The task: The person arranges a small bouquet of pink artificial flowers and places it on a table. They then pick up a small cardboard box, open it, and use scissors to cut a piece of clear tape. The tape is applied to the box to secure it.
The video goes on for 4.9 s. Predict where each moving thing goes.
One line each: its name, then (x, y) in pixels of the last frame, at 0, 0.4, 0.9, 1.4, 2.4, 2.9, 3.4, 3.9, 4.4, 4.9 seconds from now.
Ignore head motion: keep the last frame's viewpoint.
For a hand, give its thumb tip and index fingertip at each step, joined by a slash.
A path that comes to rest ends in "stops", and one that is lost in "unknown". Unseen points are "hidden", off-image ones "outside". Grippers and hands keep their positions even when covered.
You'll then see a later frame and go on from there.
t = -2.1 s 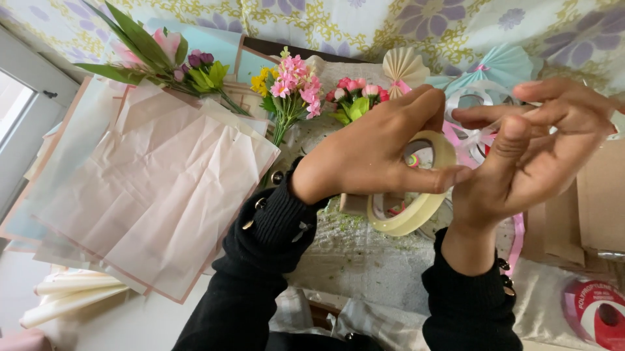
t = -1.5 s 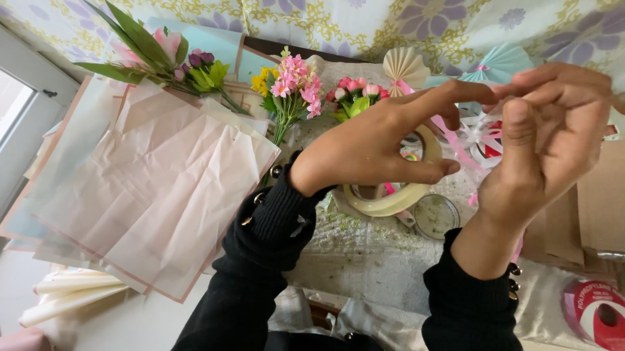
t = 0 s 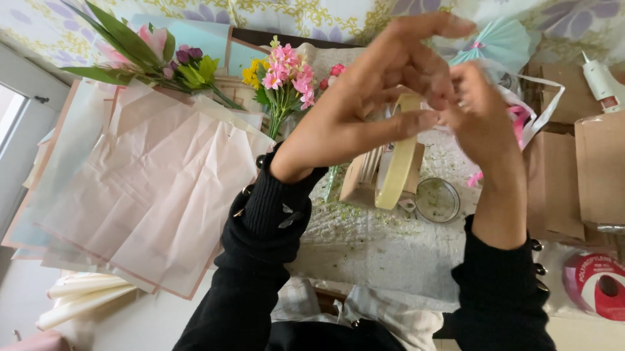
roll of yellowish clear tape: (395, 151) (366, 144) (319, 126) (376, 138) (377, 148) (385, 99) (394, 48) (372, 154) (371, 168) (370, 175)
small brown cardboard box: (379, 175) (327, 265) (387, 153) (334, 159) (317, 149) stops
pink-handled scissors: (384, 160) (384, 160) (384, 160) (384, 160) (416, 161) (303, 189) (317, 228) (416, 144) (413, 149) (410, 150)
left hand: (443, 112)/(462, 31) (405, 80)/outside (341, 50)/(330, 23) (411, 80)/(416, 16) (402, 141)/(399, 84) unknown
right hand: (429, 84)/(434, 85) (364, 262)/(338, 183) (424, 180)/(433, 126) (348, 200)/(381, 159) (438, 174)/(431, 150) (300, 226)/(320, 202) (317, 290)/(323, 267) (419, 173)/(414, 151) (422, 193)/(409, 164) (424, 193)/(414, 167)

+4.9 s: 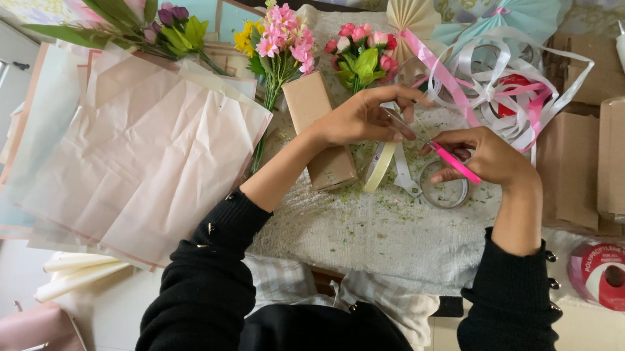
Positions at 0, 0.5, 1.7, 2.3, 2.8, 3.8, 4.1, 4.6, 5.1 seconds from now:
roll of yellowish clear tape: (377, 163) (376, 165) (384, 155) (371, 150) (372, 154) (371, 174) (370, 174) (371, 178) (358, 162)
pink-handled scissors: (431, 144) (430, 148) (438, 136) (403, 127) (424, 125) (418, 154) (417, 153) (415, 149) (381, 157)
left hand: (405, 137)/(429, 106) (405, 139)/(433, 105) (398, 122)/(405, 58) (392, 108)/(368, 31) (389, 130)/(373, 34) (395, 142)/(399, 61) (394, 143)/(396, 59) (386, 151)/(392, 57) (367, 93)/(389, 81)
right hand: (433, 182)/(423, 154) (433, 184)/(423, 158) (404, 185)/(417, 123) (369, 150)/(388, 137) (401, 162)/(404, 136) (427, 189)/(417, 167) (423, 188)/(417, 163) (435, 171)/(442, 167) (395, 181)/(387, 162)

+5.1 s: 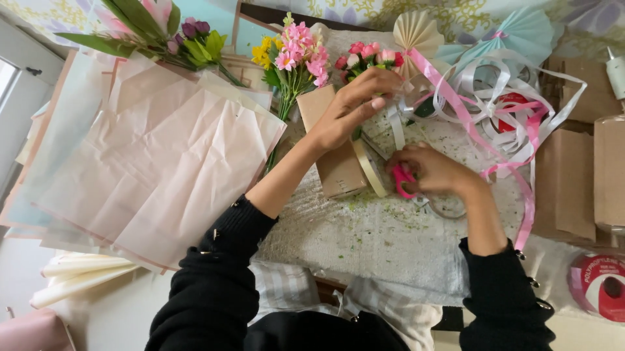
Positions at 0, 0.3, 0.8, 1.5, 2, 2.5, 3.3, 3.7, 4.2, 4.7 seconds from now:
piece of clear tape: (402, 99) (399, 100) (408, 109) (412, 102) (412, 108) (405, 109) (418, 95) (412, 100) (416, 93) (407, 96)
left hand: (383, 103)/(404, 93) (384, 98)/(401, 97) (396, 110)/(407, 101) (400, 116)/(414, 105) (397, 109)/(415, 112) (401, 128)/(412, 115) (394, 114)/(411, 98) (399, 119)/(413, 103) (399, 115)/(408, 85) (397, 113)/(405, 86)
right hand: (403, 189)/(394, 171) (413, 152)/(407, 135) (428, 121)/(423, 116) (412, 107)/(418, 99) (412, 111)/(416, 114) (404, 112)/(412, 109) (430, 95)/(432, 87) (417, 102)/(423, 98) (431, 91)/(433, 91) (414, 112)/(423, 89)

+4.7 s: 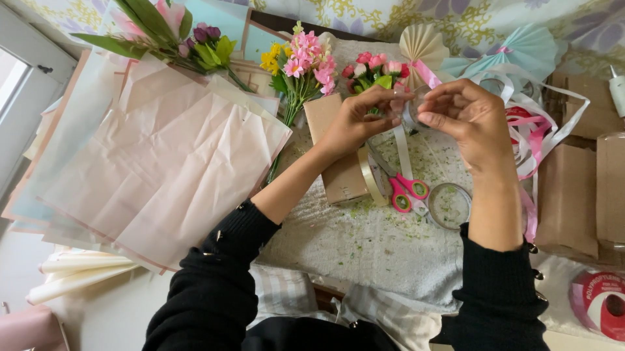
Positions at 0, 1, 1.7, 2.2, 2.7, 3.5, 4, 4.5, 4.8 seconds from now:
left hand: (400, 122)/(409, 95) (403, 123)/(411, 90) (404, 132)/(418, 98) (403, 132)/(416, 97) (403, 133)/(413, 97) (404, 135)/(417, 102) (404, 132)/(413, 103) (404, 136)/(416, 113) (399, 130)/(402, 119)
right hand: (417, 121)/(427, 99) (414, 115)/(422, 91) (413, 115)/(420, 87) (412, 117)/(419, 90) (413, 119)/(418, 93) (410, 117)/(416, 92) (409, 113)/(416, 85) (410, 103)/(416, 102) (410, 98)/(418, 99)

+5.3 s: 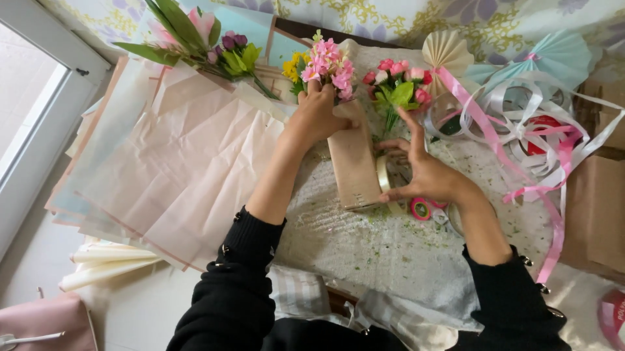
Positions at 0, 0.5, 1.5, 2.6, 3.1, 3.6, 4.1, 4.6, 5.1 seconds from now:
small brown cardboard box: (353, 156) (364, 170) (383, 139) (372, 137) (367, 129) (376, 135) stops
piece of clear tape: (410, 113) (436, 109) (474, 106) hidden (446, 97) (422, 129) (403, 135) (408, 131) (403, 133)
left hand: (351, 128)/(332, 102) (377, 149)/(357, 113) (369, 140)/(387, 82) (368, 135)/(372, 112) (361, 129)/(373, 133) (369, 138)/(383, 144) (372, 138)/(387, 146) stops
right hand: (379, 202)/(402, 106) (394, 183)/(436, 101) (400, 142)/(476, 111) (384, 153)/(441, 119) (396, 150)/(438, 99) (436, 138)/(427, 127) (405, 143)/(408, 131) (410, 133)/(415, 122) (407, 136)/(411, 128)

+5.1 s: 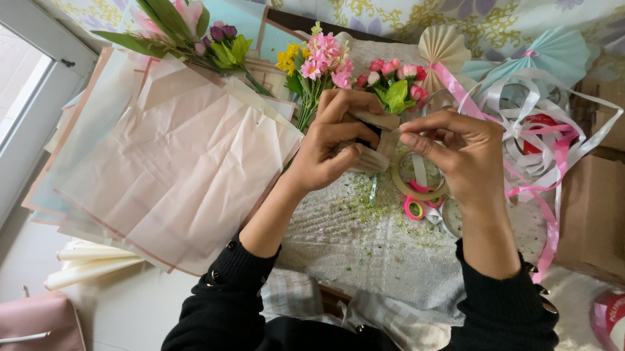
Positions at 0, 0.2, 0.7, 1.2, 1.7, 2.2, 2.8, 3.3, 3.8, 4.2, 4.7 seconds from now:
right hand: (401, 138)/(405, 129) (395, 143)/(406, 131) (392, 150)/(406, 133) (391, 150)/(406, 132) (391, 149)/(408, 130) (389, 149)/(406, 131) (385, 150)/(402, 126) (385, 157)/(402, 124) (388, 152)/(403, 127) (385, 147)/(401, 123) (387, 133)/(395, 110)

